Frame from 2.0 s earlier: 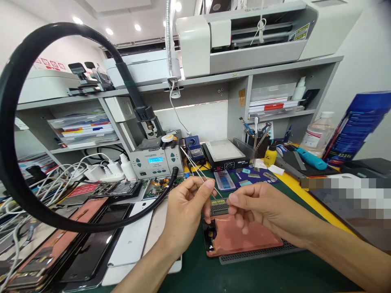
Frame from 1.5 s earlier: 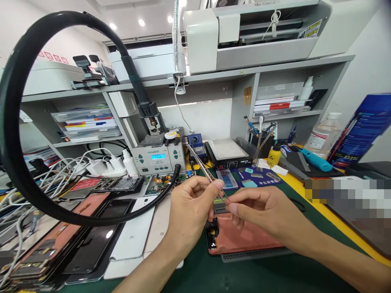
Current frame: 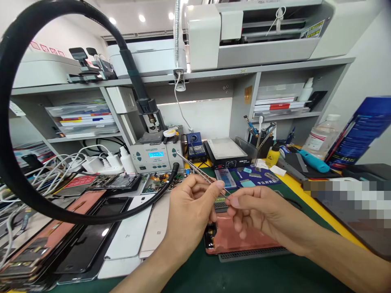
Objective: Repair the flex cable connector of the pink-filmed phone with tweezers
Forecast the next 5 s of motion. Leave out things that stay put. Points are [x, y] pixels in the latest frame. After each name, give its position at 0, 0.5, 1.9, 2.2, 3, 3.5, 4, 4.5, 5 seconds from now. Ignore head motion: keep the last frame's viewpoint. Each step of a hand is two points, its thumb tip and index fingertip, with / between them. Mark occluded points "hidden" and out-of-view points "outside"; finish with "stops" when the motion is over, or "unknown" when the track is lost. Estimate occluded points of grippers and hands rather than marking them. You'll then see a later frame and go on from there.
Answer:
silver metal tweezers: [206, 177] [208, 176] [196, 168] [204, 173] [208, 177] [207, 177] [206, 174] [210, 178] [211, 180]
left hand: [226, 181]/[213, 195] [229, 184]/[216, 197] [214, 175]/[214, 177] [219, 179]/[221, 175] [229, 185]/[222, 196] [227, 183]/[221, 194] [221, 182]/[223, 176] [221, 183]/[226, 181] [223, 184]/[226, 183]
right hand: [229, 200]/[231, 214] [229, 202]/[232, 214] [233, 197]/[235, 220] [233, 203]/[230, 213] [234, 206]/[236, 212] [231, 202]/[231, 212] [239, 202]/[231, 203] [237, 194]/[239, 215] [230, 201]/[236, 213]

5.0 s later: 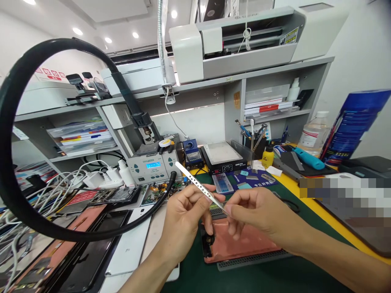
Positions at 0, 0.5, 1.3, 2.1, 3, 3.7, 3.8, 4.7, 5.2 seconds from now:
silver metal tweezers: [202, 188] [192, 181] [206, 190] [202, 186] [201, 185] [199, 179] [200, 180] [202, 184] [208, 188]
left hand: [212, 192]/[216, 190] [202, 182]/[204, 182] [215, 193]/[218, 192] [211, 192]/[217, 185] [209, 188]/[214, 186] [211, 190]/[210, 196] [213, 192]/[210, 197] [216, 194]/[210, 202] [213, 192]/[213, 202]
right hand: [220, 208]/[227, 219] [222, 215]/[229, 223] [225, 217]/[224, 224] [222, 204]/[229, 221] [219, 211]/[224, 224] unknown

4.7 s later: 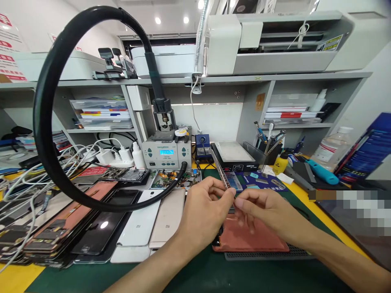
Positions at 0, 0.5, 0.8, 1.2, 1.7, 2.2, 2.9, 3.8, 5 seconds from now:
silver metal tweezers: [224, 176] [229, 180] [230, 182] [225, 178] [236, 184] [249, 194] [246, 195] stops
left hand: [238, 187]/[229, 194] [236, 184]/[233, 195] [234, 185]/[232, 195] [231, 182]/[227, 190] [237, 195]/[239, 203] [224, 219]/[215, 228] [224, 220]/[221, 226] [223, 221]/[220, 226] [227, 221]/[223, 228]
right hand: [235, 203]/[239, 216] [242, 204]/[242, 218] [240, 215]/[239, 220] [237, 217]/[238, 224] [234, 211]/[237, 212] [236, 204]/[241, 208] [232, 205]/[240, 220] stops

